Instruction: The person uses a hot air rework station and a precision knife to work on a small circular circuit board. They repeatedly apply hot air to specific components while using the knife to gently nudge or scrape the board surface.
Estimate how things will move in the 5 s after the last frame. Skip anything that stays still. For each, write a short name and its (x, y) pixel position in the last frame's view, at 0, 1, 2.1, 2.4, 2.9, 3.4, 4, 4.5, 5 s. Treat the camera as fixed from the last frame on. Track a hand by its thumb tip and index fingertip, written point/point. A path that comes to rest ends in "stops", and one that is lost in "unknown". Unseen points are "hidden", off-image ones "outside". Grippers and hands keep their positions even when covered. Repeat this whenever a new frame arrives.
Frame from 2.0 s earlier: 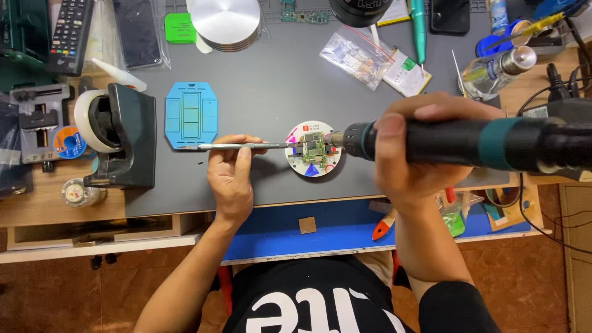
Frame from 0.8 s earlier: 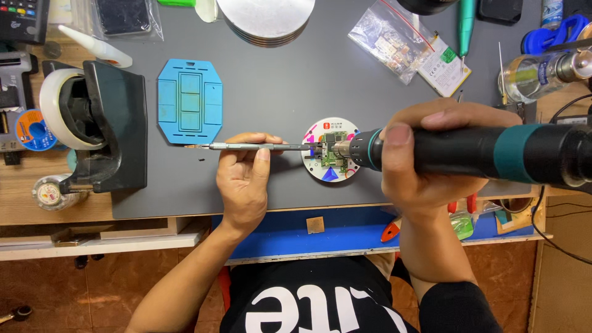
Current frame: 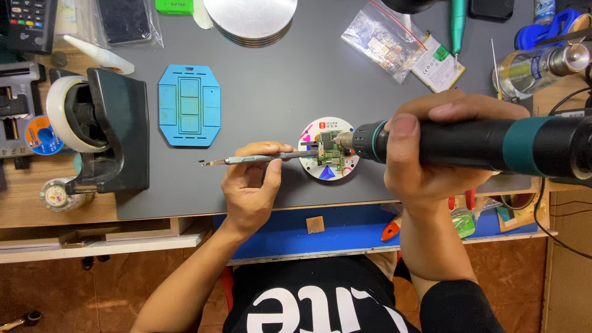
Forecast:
black and teal hot air gun: (476, 144) (473, 146) (449, 145) (448, 147) (450, 140) (439, 141) (452, 138) (442, 145) (448, 147)
silver precision knife: (262, 157) (266, 157) (250, 149) stops
left hand: (276, 162)/(275, 152) (281, 162)/(280, 150) (260, 153)/(257, 142) (259, 152)/(256, 141) (260, 152)/(258, 141) (260, 152)/(257, 141) (256, 151)/(257, 141) (254, 151)/(253, 139) (257, 151)/(252, 136)
right hand: (409, 108)/(453, 111) (403, 113)/(448, 111) (387, 115)/(429, 113) (385, 116)/(426, 115) (390, 112)/(429, 113) (379, 114)/(419, 114) (392, 111)/(431, 112) (384, 119)/(424, 117) (390, 117)/(430, 118)

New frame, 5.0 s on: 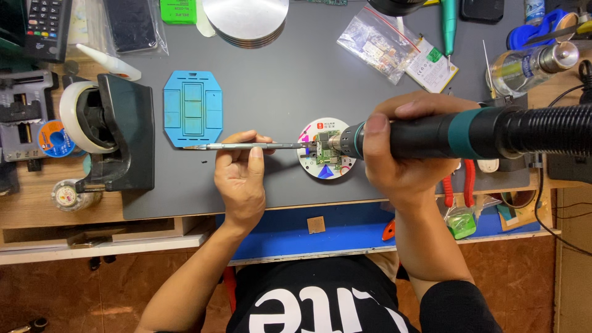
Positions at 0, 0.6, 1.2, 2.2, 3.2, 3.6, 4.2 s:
left hand: (256, 149)/(252, 135) (263, 151)/(260, 137) stops

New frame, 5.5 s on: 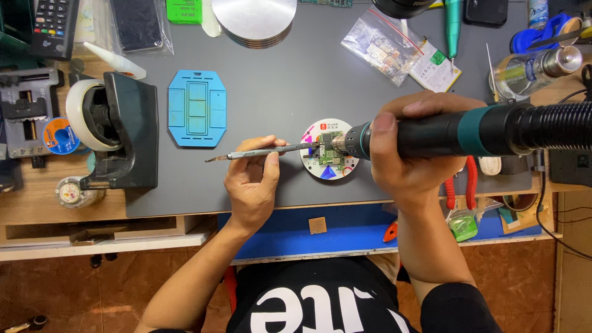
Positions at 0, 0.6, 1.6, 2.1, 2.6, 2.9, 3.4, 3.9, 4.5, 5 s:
black and teal hot air gun: (441, 134) (436, 133) (433, 132) (430, 133) (428, 136) (431, 137) (438, 135) (444, 133) (437, 132) (445, 133)
silver precision knife: (265, 152) (265, 152) (266, 156) (266, 154) (263, 154) (262, 153) (262, 154) (263, 156) (274, 161) (276, 162)
left hand: (275, 156)/(272, 141) (274, 157)/(273, 142) (277, 160)/(275, 145) (276, 159)/(275, 144) (273, 158)/(271, 143) (272, 157)/(270, 142) (272, 158)/(270, 143) (274, 161)/(272, 146) (285, 165)/(284, 154) (287, 165)/(286, 153)

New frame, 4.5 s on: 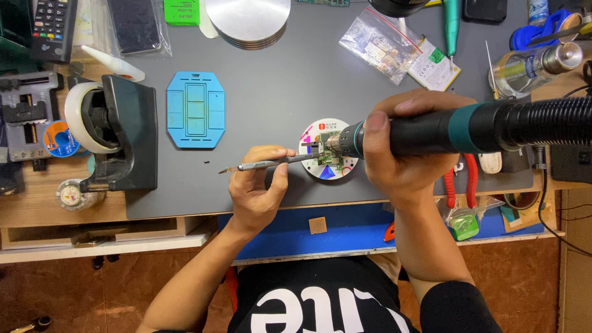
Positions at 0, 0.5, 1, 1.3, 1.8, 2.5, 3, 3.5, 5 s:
black and teal hot air gun: (433, 131) (441, 132) (440, 132) (443, 132) (447, 131) (443, 130) (430, 127) (439, 130) (426, 138)
silver precision knife: (272, 162) (274, 163) (274, 162) (277, 163) (279, 165) (282, 166) (274, 174) (253, 155) (255, 152)
left hand: (283, 165)/(282, 155) (285, 165)/(284, 154) (285, 165)/(286, 154) (288, 167)/(289, 155) (290, 168)/(290, 157) (293, 169)/(296, 158) (285, 174)/(285, 168) (261, 158)/(261, 149) (264, 156)/(263, 139)
right hand: (379, 107)/(412, 107) (383, 108)/(419, 107) (383, 106)/(418, 105) (386, 106)/(420, 105) (389, 104)/(426, 105) (384, 104)/(421, 105) (375, 105)/(409, 101) (383, 108)/(416, 105) (372, 115)/(409, 112)

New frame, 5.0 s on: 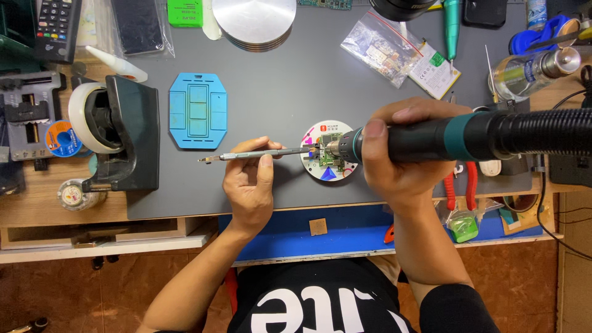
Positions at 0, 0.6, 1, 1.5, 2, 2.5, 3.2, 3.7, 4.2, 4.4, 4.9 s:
black and teal hot air gun: (429, 140) (440, 137) (440, 138) (437, 138) (430, 137) (434, 134) (425, 136) (443, 135) (444, 133) (435, 134) (447, 133)
left hand: (267, 157)/(265, 141) (260, 157)/(251, 135) (262, 157)/(248, 139) (264, 157)/(253, 139) (266, 157)/(256, 139) (267, 158)/(258, 140) (266, 157)/(257, 139) (268, 157)/(259, 140) stops
right hand: (375, 117)/(412, 114) (386, 111)/(422, 111) (385, 112)/(421, 111) (384, 115)/(417, 113) (378, 116)/(410, 114) (381, 112)/(415, 109) (375, 114)/(407, 111) (390, 112)/(425, 110) (388, 112)/(422, 110) (380, 110)/(415, 110) (391, 111)/(425, 108)

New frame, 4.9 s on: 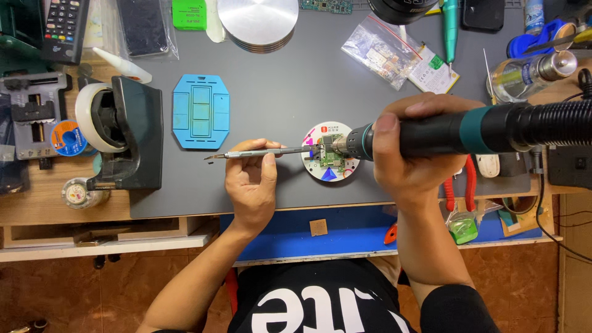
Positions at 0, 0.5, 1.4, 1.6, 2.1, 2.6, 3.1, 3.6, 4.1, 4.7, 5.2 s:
black and teal hot air gun: (444, 132) (440, 132) (441, 132) (436, 133) (435, 132) (432, 133) (432, 134) (432, 133) (429, 134) (426, 136) (422, 134)
right hand: (390, 111)/(423, 108) (386, 110)/(419, 109) (386, 110)/(420, 109) (383, 111)/(415, 108) (382, 111)/(414, 108) (380, 109)/(411, 109) (380, 112)/(414, 109) (382, 111)/(414, 108) (378, 112)/(411, 110) (376, 114)/(409, 111) (374, 111)/(406, 110)

